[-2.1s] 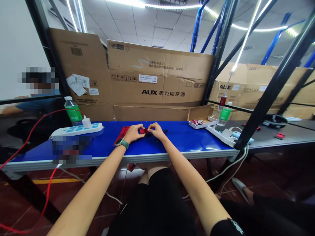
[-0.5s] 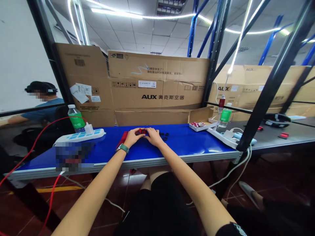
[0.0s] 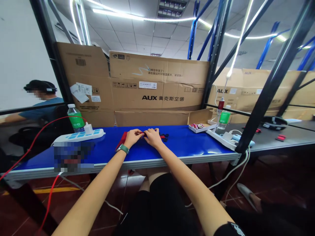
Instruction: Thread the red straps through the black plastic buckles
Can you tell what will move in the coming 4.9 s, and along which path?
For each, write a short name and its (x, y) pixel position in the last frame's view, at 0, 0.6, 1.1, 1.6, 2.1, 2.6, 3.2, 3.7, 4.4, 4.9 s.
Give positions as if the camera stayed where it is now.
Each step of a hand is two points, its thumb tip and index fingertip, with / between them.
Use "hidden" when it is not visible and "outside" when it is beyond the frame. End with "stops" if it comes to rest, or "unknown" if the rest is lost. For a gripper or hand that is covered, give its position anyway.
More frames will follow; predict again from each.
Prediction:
red strap: (144, 134) (135, 130) (135, 144) (135, 144) (135, 144) (135, 142) (134, 139) (134, 139) (134, 142) (146, 145)
black plastic buckle: (145, 133) (158, 128) hidden hidden hidden hidden hidden hidden hidden hidden
left hand: (144, 134)/(142, 134) (126, 124)/(126, 123) (138, 128)/(135, 130) unknown
right hand: (145, 137)/(145, 133) (156, 134)/(154, 127) (153, 134)/(150, 135) (162, 133)/(162, 131) (155, 135)/(157, 132) (150, 137)/(153, 131) (169, 135)/(167, 133) (169, 133)/(168, 132) (161, 133)/(157, 131) (155, 133)/(156, 133)

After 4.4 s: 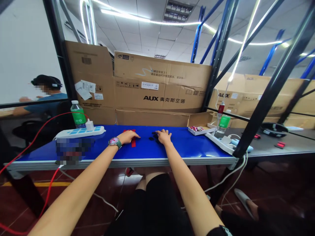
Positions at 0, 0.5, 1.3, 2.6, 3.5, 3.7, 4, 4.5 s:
red strap: (133, 141) (145, 145) (145, 145) (141, 137) (146, 134) stops
black plastic buckle: hidden hidden hidden (132, 126) (143, 131) (144, 132) stops
left hand: (134, 139)/(141, 139) (142, 138)/(148, 139) (143, 136)/(146, 136) (131, 126)/(133, 126) (144, 131)/(145, 130) (144, 133)/(145, 131) (144, 134)/(144, 133) (145, 136)/(144, 133)
right hand: (160, 134)/(156, 132) (154, 134)/(155, 134) (156, 132)/(152, 132) (145, 134)/(142, 135) (148, 133)/(147, 137) (148, 135)/(148, 138) (146, 136)/(148, 139) (146, 136)/(145, 134)

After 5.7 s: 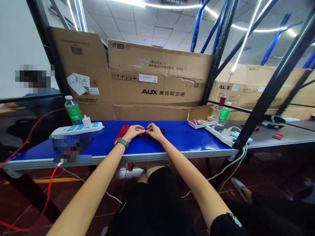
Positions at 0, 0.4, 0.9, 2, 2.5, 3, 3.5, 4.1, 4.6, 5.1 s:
red strap: (146, 131) (146, 132) (147, 132) (145, 128) (144, 130) (145, 137) (151, 138) (153, 139) (153, 139) (147, 129)
left hand: (146, 131)/(144, 129) (146, 132)/(144, 129) (146, 131)/(145, 129) (141, 129)/(141, 125) (140, 131)/(141, 127) (137, 132)/(139, 132) (145, 136)/(148, 136) (153, 141)/(154, 140) (152, 140)/(153, 139) (146, 129)/(145, 130)
right hand: (146, 131)/(148, 128) (146, 131)/(149, 128) (146, 131)/(149, 129) (146, 131)/(144, 127) (144, 134)/(145, 130) (148, 130)/(145, 128) (152, 132)/(150, 131) (154, 125)/(154, 121) (154, 124)/(154, 123) (149, 129)/(151, 129)

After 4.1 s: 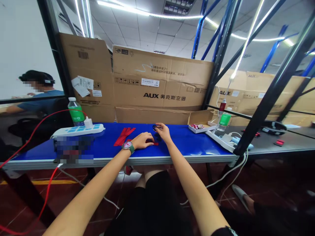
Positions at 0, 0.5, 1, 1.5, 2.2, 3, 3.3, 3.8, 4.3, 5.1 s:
red strap: (154, 143) (153, 142) (148, 132) (146, 132) (147, 135) (148, 138) (148, 137) (145, 133) (146, 133) (149, 138)
black plastic buckle: (155, 127) (154, 126) (151, 130) (148, 132) (148, 134) (140, 136) (141, 133) hidden hidden hidden
black plastic buckle: hidden hidden hidden hidden hidden (156, 127) (153, 128) (148, 130) stops
left hand: (154, 145)/(154, 143) (153, 144)/(153, 142) (147, 132)/(146, 133) (146, 132)/(145, 133) (149, 137)/(150, 133) (144, 139)/(143, 136) (146, 136)/(145, 132) (144, 130)/(145, 130) (143, 131)/(145, 130) (144, 132)/(147, 132)
right hand: (155, 128)/(155, 125) (155, 128)/(155, 126) (150, 132)/(151, 132) (148, 132)/(150, 133) (148, 134)/(151, 134) (157, 130)/(154, 129) (153, 130)/(150, 127) (148, 132)/(146, 132) (149, 131)/(148, 132) (146, 133)/(147, 135)

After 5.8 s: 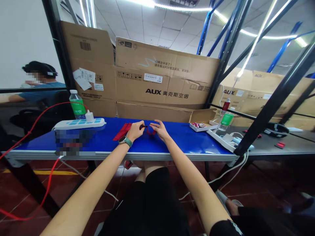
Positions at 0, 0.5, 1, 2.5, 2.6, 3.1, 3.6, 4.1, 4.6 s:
right hand: (152, 127)/(155, 121) (152, 129)/(155, 124) (151, 128)/(148, 126) (150, 129)/(149, 130) stops

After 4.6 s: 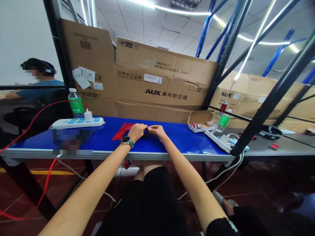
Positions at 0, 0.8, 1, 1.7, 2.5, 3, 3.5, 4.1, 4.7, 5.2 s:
red strap: (147, 131) (148, 123) (147, 123) (147, 122) (147, 122) (147, 123) (147, 123) (148, 125) (148, 127) (150, 128)
left hand: (144, 127)/(147, 129) (148, 129)/(148, 130) (146, 128)/(147, 129) (149, 126)/(147, 124) (148, 125)/(146, 122) (148, 126)/(147, 124) (146, 123)/(147, 124) (148, 125)/(148, 125) stops
right hand: (148, 127)/(148, 127) (148, 124)/(150, 122) (149, 124)/(150, 124) (148, 123)/(149, 120) (148, 123)/(147, 123) (148, 124)/(147, 124) (148, 124)/(149, 124) (149, 124)/(151, 125) (150, 124)/(151, 123) (151, 122)/(150, 121)

